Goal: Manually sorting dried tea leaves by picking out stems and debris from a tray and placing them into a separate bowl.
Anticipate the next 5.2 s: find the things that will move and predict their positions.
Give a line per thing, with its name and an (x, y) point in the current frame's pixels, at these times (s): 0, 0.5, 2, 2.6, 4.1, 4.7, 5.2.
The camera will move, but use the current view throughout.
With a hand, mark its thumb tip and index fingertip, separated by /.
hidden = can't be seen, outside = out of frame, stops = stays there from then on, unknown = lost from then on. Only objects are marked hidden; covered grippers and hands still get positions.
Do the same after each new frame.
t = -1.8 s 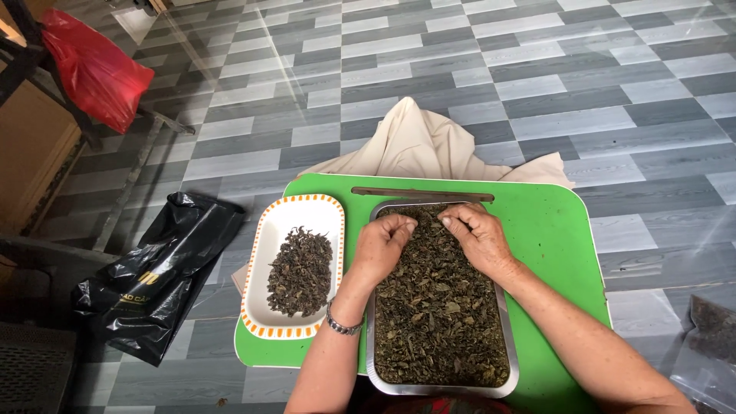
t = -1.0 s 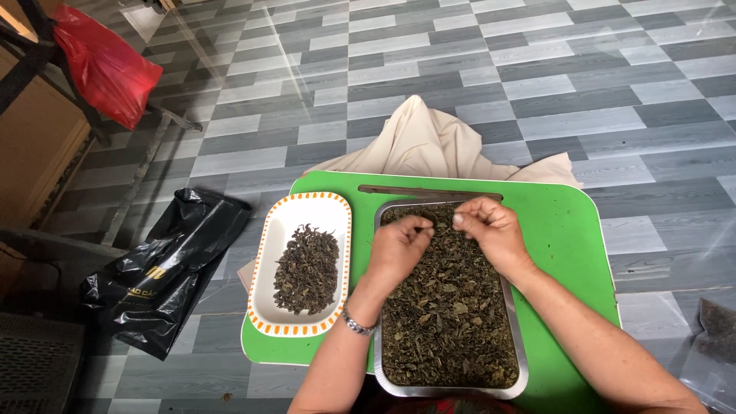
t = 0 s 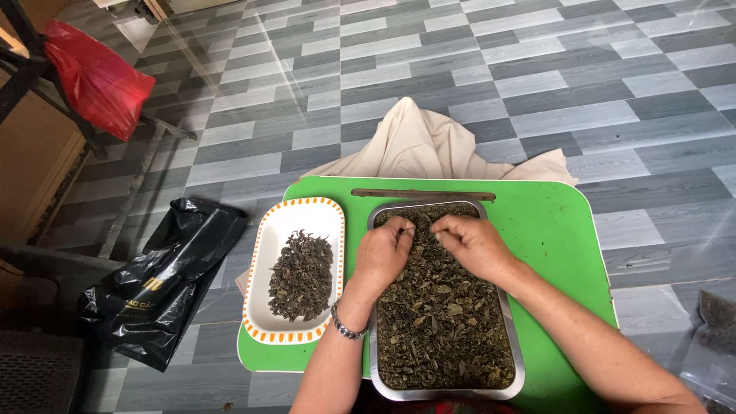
left hand: (411, 233)/(416, 233) (400, 221)/(405, 220) (414, 246)/(423, 240) (413, 245)/(420, 241) (425, 255)/(430, 252) (412, 226)/(417, 226) (405, 227)/(413, 224)
right hand: (444, 232)/(434, 234) (432, 242)/(429, 241) (445, 246)/(433, 251) (444, 245)/(434, 245) (443, 228)/(441, 230) (438, 253)/(432, 251) (444, 230)/(442, 238)

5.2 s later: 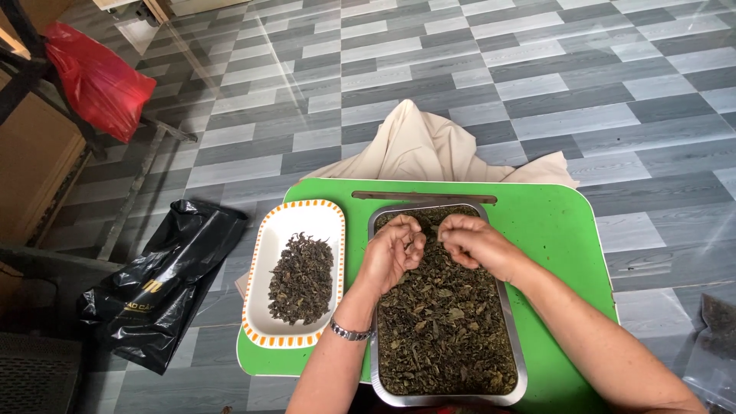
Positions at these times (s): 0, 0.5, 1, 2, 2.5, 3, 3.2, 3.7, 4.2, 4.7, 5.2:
left hand: (407, 228)/(415, 225) (435, 255)/(436, 248) (433, 258)/(434, 256) (399, 221)/(400, 220) (404, 227)/(400, 221) (405, 219)/(408, 216) (428, 255)/(431, 250) (421, 265)/(424, 262) (420, 248)/(424, 247) (404, 228)/(405, 223) (405, 234)/(406, 225)
right hand: (445, 232)/(443, 239) (459, 212)/(458, 218) (459, 227)/(453, 231) (449, 240)/(448, 240) (450, 233)/(442, 239) (460, 216)/(451, 223) (466, 216)/(456, 217) (465, 225)/(454, 225) (449, 249)/(440, 254) (440, 256)/(427, 256) (442, 272)/(432, 255)

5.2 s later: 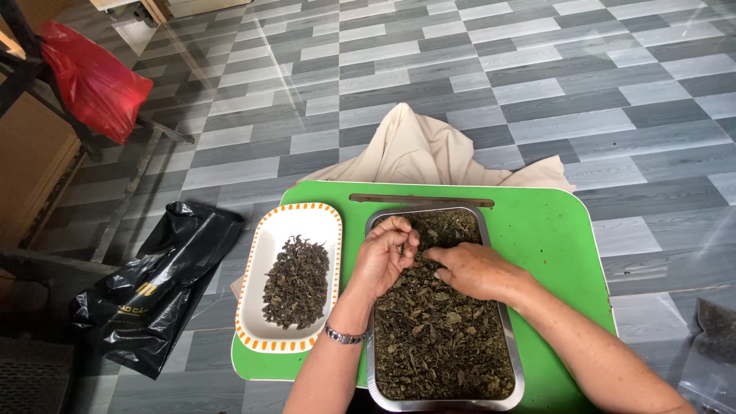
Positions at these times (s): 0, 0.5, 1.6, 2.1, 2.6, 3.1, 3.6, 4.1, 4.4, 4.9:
small bunch of picked tea stems: (403, 247) (402, 247) hidden (399, 240) (390, 237) hidden hidden hidden hidden hidden
left hand: (403, 235)/(405, 227) (404, 233)/(408, 225) (402, 221)/(403, 223) (399, 222)/(399, 223) (390, 222)/(388, 214) (416, 243)/(410, 228) (419, 240)/(407, 262) (417, 237)/(420, 251) (415, 247)/(420, 241) (409, 242)/(412, 237)
right hand: (441, 274)/(430, 257) (450, 254)/(443, 255) (450, 249)/(449, 251) (442, 254)/(435, 254) (454, 226)/(447, 230) (460, 227)/(448, 229) (465, 253)/(455, 248) (458, 244)/(447, 251) (450, 245)/(442, 250) (441, 243)/(435, 246)

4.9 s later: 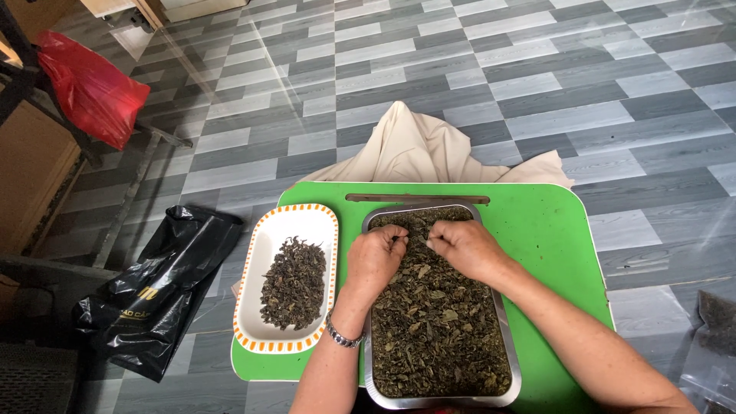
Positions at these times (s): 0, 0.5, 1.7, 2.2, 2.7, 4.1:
left hand: (404, 242)/(406, 236) (410, 257)/(409, 257) (412, 236)/(415, 228) (424, 255)/(423, 245) (423, 250)/(427, 247) (414, 227)/(420, 230)
right hand: (435, 242)/(430, 245) (445, 228)/(436, 227) (448, 216)/(443, 229) (462, 200)/(442, 219) (461, 203)/(442, 215) (456, 223)/(442, 214)

